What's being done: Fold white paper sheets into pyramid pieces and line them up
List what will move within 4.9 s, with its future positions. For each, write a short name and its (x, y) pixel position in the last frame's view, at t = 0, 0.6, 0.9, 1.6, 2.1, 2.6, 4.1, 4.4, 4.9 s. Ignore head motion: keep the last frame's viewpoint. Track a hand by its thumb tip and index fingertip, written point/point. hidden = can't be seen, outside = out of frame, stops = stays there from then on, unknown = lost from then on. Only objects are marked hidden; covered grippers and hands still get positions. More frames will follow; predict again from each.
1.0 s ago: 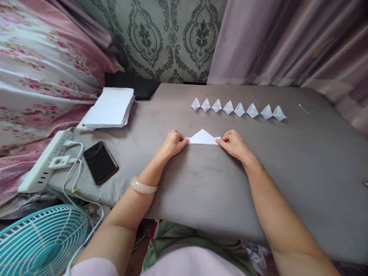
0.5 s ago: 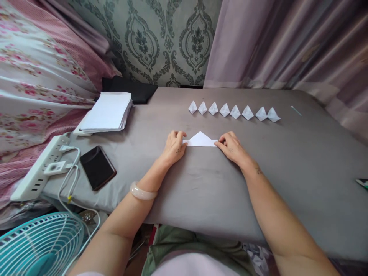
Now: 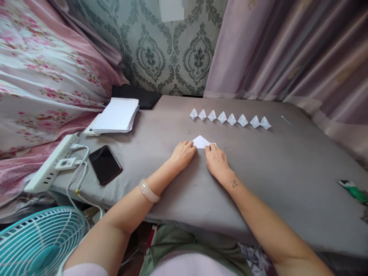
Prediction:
folded white paper sheet: (200, 143) (200, 143) (201, 143) (208, 144) (210, 142) (210, 144) (206, 144) (206, 146) (207, 147)
left hand: (192, 152)/(193, 152) (187, 156)/(192, 148) (183, 155)/(188, 150) (209, 148)/(205, 150) (206, 133)/(207, 137) (208, 134)/(210, 134) stops
right hand: (208, 153)/(204, 149) (202, 153)/(205, 147) (211, 152)/(211, 149) (216, 143)/(214, 141) (219, 137)/(222, 133) (216, 140)/(220, 136) (210, 131)/(208, 131) stops

